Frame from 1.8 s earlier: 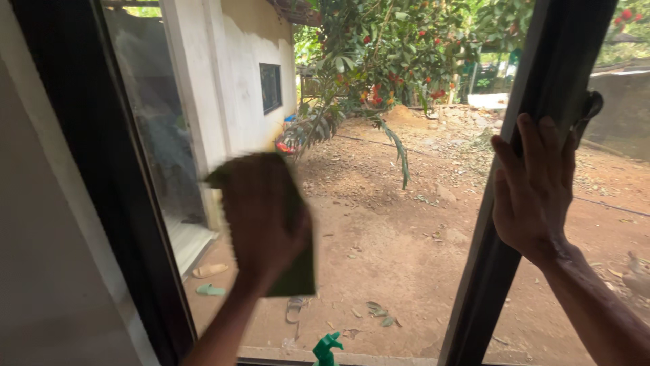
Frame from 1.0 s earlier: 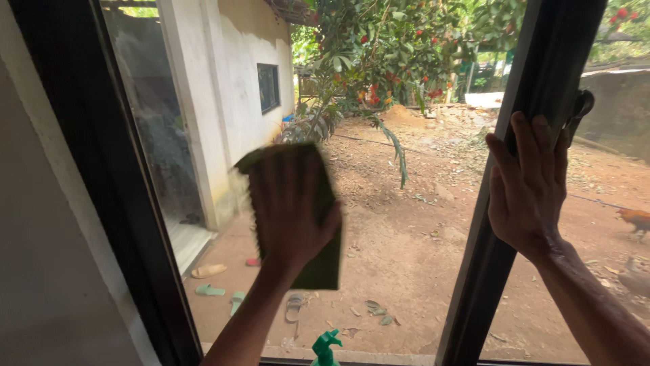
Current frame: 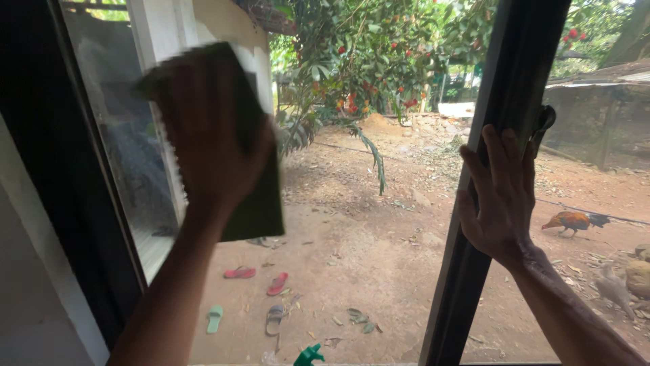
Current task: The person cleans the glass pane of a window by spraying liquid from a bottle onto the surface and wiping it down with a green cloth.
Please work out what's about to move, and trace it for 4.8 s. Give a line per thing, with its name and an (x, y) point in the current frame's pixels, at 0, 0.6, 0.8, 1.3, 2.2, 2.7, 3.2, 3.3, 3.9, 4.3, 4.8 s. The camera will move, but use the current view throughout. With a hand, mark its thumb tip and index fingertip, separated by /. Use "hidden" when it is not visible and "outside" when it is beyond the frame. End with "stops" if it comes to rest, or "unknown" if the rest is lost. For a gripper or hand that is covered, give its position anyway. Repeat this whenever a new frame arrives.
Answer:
green cloth: (218, 140) (371, 214) (291, 118) (361, 191) outside outside outside outside outside outside outside
green spray bottle: (309, 357) (309, 357) (309, 357) (309, 357) (309, 357) (309, 357) outside outside outside outside outside
left hand: (263, 124)/(214, 68) (427, 203)/(430, 156) (334, 85)/(305, 34) (412, 178)/(396, 128) outside outside outside outside outside outside/(223, 340) outside/(205, 334)
right hand: (464, 186)/(466, 151) (473, 178)/(500, 136) (472, 184)/(496, 143) (475, 184)/(495, 140) outside/(413, 347) outside outside outside outside outside outside

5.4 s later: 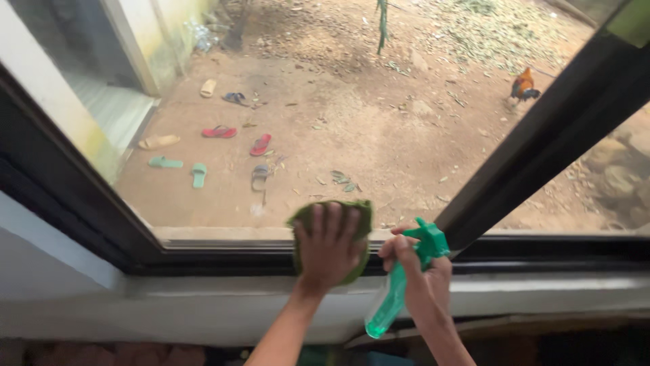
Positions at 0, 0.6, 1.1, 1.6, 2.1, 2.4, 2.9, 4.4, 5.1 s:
green cloth: (332, 239) (248, 223) (278, 216) (331, 149) (261, 205) (196, 120) (311, 172) outside outside
green spray bottle: (399, 280) (430, 275) (410, 268) (391, 269) (388, 256) (391, 253) (393, 258) (649, 187) outside
left hand: (362, 237)/(352, 207) (261, 197)/(202, 178) (291, 184)/(214, 174) (396, 130)/(365, 58) (311, 190)/(277, 143) (272, 114)/(212, 40) (359, 166)/(355, 125) outside outside
right hand: (400, 237)/(392, 233) (415, 243)/(401, 235) (397, 230)/(387, 222) (380, 227)/(377, 224) (380, 228)/(377, 214) (380, 227)/(395, 212) (392, 227)/(400, 228) outside/(646, 144) outside

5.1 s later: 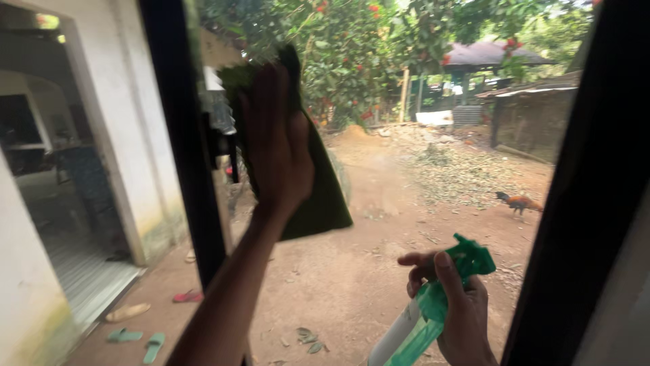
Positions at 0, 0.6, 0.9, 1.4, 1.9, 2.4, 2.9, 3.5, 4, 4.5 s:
green cloth: (284, 147) (398, 161) (494, 176) (435, 105) (381, 259) (421, 280) (383, 177) (329, 185) (403, 326) (495, 229)
green spray bottle: (432, 308) (540, 337) (554, 339) (546, 340) (527, 349) (528, 362) (499, 356) outside outside outside
left hand: (298, 115)/(283, 73) (446, 140)/(435, 91) (527, 178)/(545, 140) (488, 90)/(494, 39) (412, 254)/(436, 222) (467, 289)/(494, 254) (419, 173)/(422, 130) (370, 178)/(366, 134) (435, 336)/(459, 311) (467, 235)/(504, 197)
right hand: (444, 255)/(426, 261) (548, 287)/(529, 288) (566, 290)/(549, 288) (559, 290)/(546, 287) (545, 299)/(530, 290) (551, 303)/(530, 291) (518, 300)/(502, 287) (522, 314)/(507, 300) (571, 331)/(554, 318) (614, 346)/(596, 337)

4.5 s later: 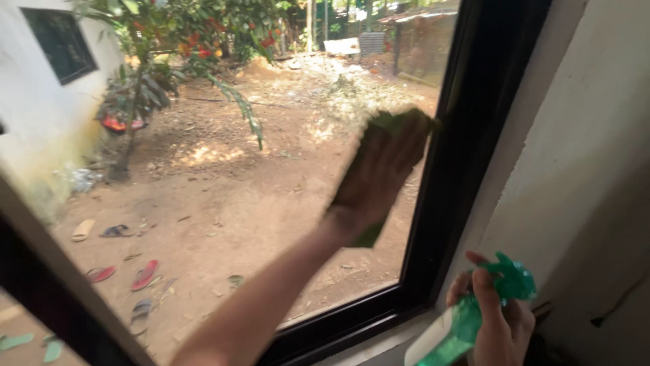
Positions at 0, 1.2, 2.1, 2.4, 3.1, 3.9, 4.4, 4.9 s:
green cloth: (379, 175) (414, 158) (404, 174) (421, 71) (384, 236) (361, 237) (263, 120) (311, 227)
green spray bottle: (465, 317) (484, 311) (489, 307) (488, 301) (483, 326) (472, 328) (462, 339) (471, 351)
left hand: (351, 185)/(386, 137) (446, 165)/(466, 124) (428, 179)/(464, 150) (469, 83)/(503, 27) (398, 252)/(431, 233) (396, 238)/(425, 208) (315, 107)/(288, 43) (334, 213)/(344, 178)
right hand: (480, 267)/(468, 258) (498, 261)/(486, 249) (503, 257)/(491, 246) (505, 253)/(492, 245) (497, 276)/(485, 262) (488, 275)/(474, 257) (474, 284)/(461, 263) (481, 296)/(467, 276)

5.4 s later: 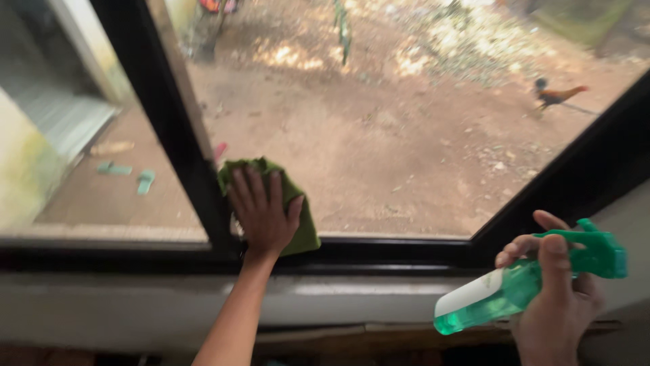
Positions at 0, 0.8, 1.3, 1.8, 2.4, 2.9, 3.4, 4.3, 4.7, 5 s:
green cloth: (270, 205) (343, 232) (271, 224) (403, 243) (347, 242) (336, 247) (442, 250) (298, 254) (416, 247) (422, 249)
green spray bottle: (520, 285) (429, 346) (370, 318) (461, 344) (449, 335) (447, 340) outside (442, 335) (457, 340) (465, 345)
left hand: (301, 197)/(275, 169) (366, 235)/(392, 220) (289, 239)/(301, 217) (434, 293)/(454, 248) (377, 290)/(396, 253) (365, 296)/(387, 260) (479, 294)/(499, 266) (310, 269)/(325, 258) (428, 265)/(442, 257) (441, 262)/(448, 256)
right hand: (555, 234)/(540, 221) (430, 291)/(418, 308) (371, 270)/(362, 285) (479, 302)/(467, 306) (463, 292)/(453, 297) (458, 295)/(449, 299) (515, 330)/(501, 335) (453, 293)/(447, 291) (468, 295)/(463, 293) (476, 299)/(471, 294)

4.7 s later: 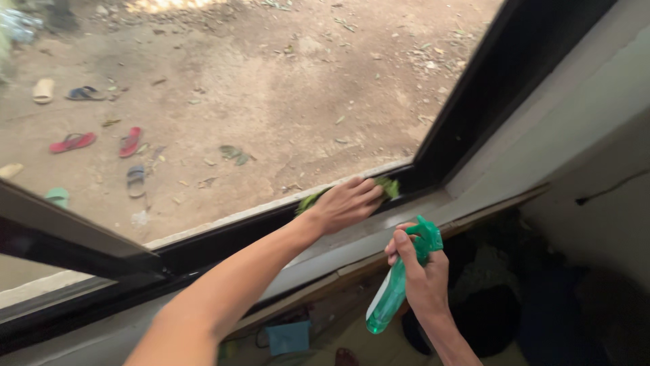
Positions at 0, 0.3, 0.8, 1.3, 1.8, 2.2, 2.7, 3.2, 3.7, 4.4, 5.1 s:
green cloth: (347, 196) (355, 196) (279, 221) (376, 186) (269, 229) (226, 248) outside (38, 344) outside outside outside
green spray bottle: (399, 277) (407, 279) (399, 273) (442, 272) (371, 259) (333, 268) (258, 304) (178, 346) outside outside outside
left hand: (363, 210)/(373, 198) (375, 203)/(379, 194) (296, 228)/(313, 214) (415, 190)/(423, 181) (293, 239)/(307, 222) (235, 264)/(254, 243) outside (18, 347)/(10, 349) outside outside outside
right hand: (400, 233)/(396, 231) (408, 234)/(403, 230) (400, 229)/(396, 224) (442, 227)/(437, 229) (366, 211)/(361, 216) (317, 222)/(316, 224) (213, 277)/(219, 276) (114, 341)/(143, 343) outside outside outside

